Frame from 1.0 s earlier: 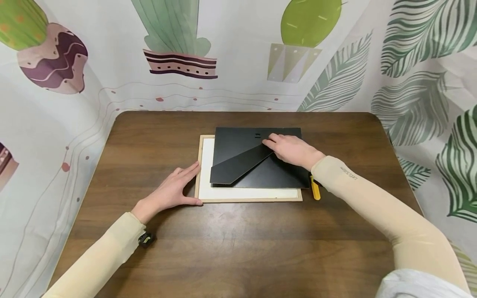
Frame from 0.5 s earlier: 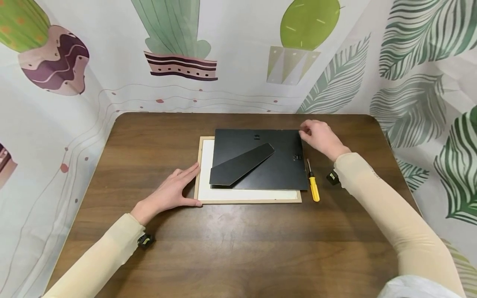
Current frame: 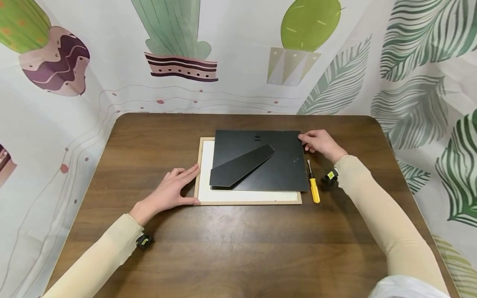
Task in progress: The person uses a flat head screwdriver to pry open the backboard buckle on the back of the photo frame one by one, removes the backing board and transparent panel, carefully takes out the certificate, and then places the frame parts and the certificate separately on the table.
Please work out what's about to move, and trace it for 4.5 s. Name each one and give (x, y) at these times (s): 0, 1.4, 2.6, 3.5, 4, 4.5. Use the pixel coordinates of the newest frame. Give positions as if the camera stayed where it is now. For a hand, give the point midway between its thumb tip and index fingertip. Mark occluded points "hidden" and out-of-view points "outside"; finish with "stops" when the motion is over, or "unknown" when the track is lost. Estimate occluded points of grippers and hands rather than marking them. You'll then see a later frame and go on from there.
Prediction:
black backing board with stand: (259, 161) (291, 160) (363, 158) hidden hidden hidden
right hand: (301, 139) (349, 151) (411, 198) unknown

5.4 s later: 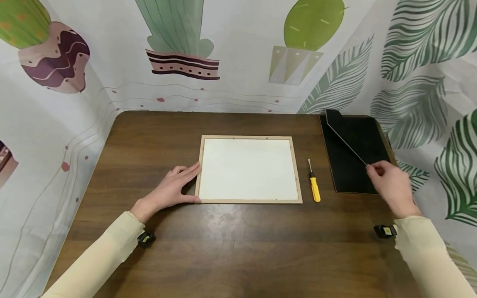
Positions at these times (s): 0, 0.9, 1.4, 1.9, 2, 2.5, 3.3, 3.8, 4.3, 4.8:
pink-bordered certificate with white back: (249, 169) (249, 169) (250, 175) (251, 179) (252, 180) (251, 186) (252, 187) (253, 187) (266, 176) (266, 149)
wooden photo frame: (249, 170) (248, 177) (249, 181) (251, 183) (252, 185) (253, 191) (259, 199) stops
left hand: (201, 184) (200, 192) (200, 196) (201, 196) (201, 197) (202, 203) stops
right hand: (372, 169) (249, 185) (222, 192) (218, 192) (217, 193) (214, 201) unknown

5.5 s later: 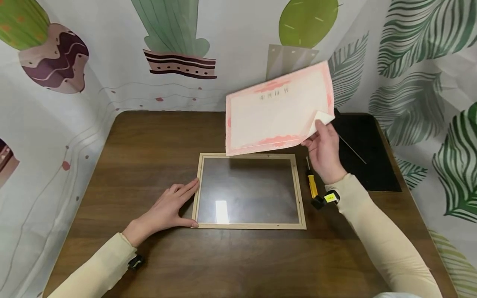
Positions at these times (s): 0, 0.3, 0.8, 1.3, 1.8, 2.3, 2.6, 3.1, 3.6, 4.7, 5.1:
pink-bordered certificate with white back: (278, 112) (269, 133) (265, 133) (261, 134) (256, 135) (250, 137) (251, 137) (251, 136) (251, 136) (257, 136) (257, 135)
left hand: (199, 205) (199, 205) (200, 206) (199, 207) (199, 211) (198, 215) (198, 215) (199, 215) (198, 215) (199, 211) (194, 215)
right hand: (316, 118) (301, 133) (303, 136) (297, 143) (295, 147) (292, 149) (294, 150) (296, 149) (291, 147) (296, 147) (288, 175)

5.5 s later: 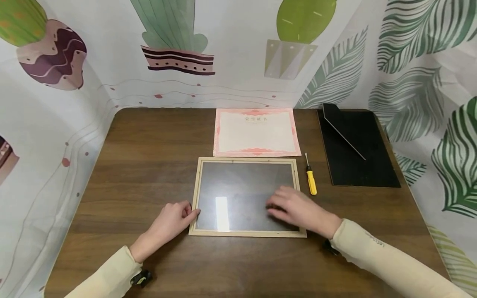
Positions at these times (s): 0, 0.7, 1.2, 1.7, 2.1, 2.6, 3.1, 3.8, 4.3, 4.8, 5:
right hand: (269, 211) (248, 236) (249, 235) (250, 234) (250, 233) (248, 228) (244, 223) (250, 221) (270, 219) (288, 211) (289, 211)

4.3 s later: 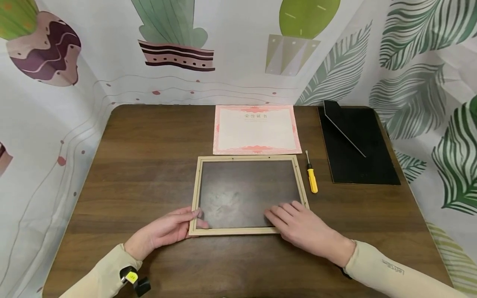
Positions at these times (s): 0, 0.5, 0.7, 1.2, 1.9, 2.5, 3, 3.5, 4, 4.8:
transparent panel: (250, 193) (249, 192) (250, 192) (250, 191) (258, 192) (262, 176) (226, 137) (176, 135) (169, 134) (167, 135)
right hand: (272, 218) (290, 210) (290, 210) (306, 192) (310, 194) (322, 170) (276, 139) (224, 135) (207, 134) (208, 139)

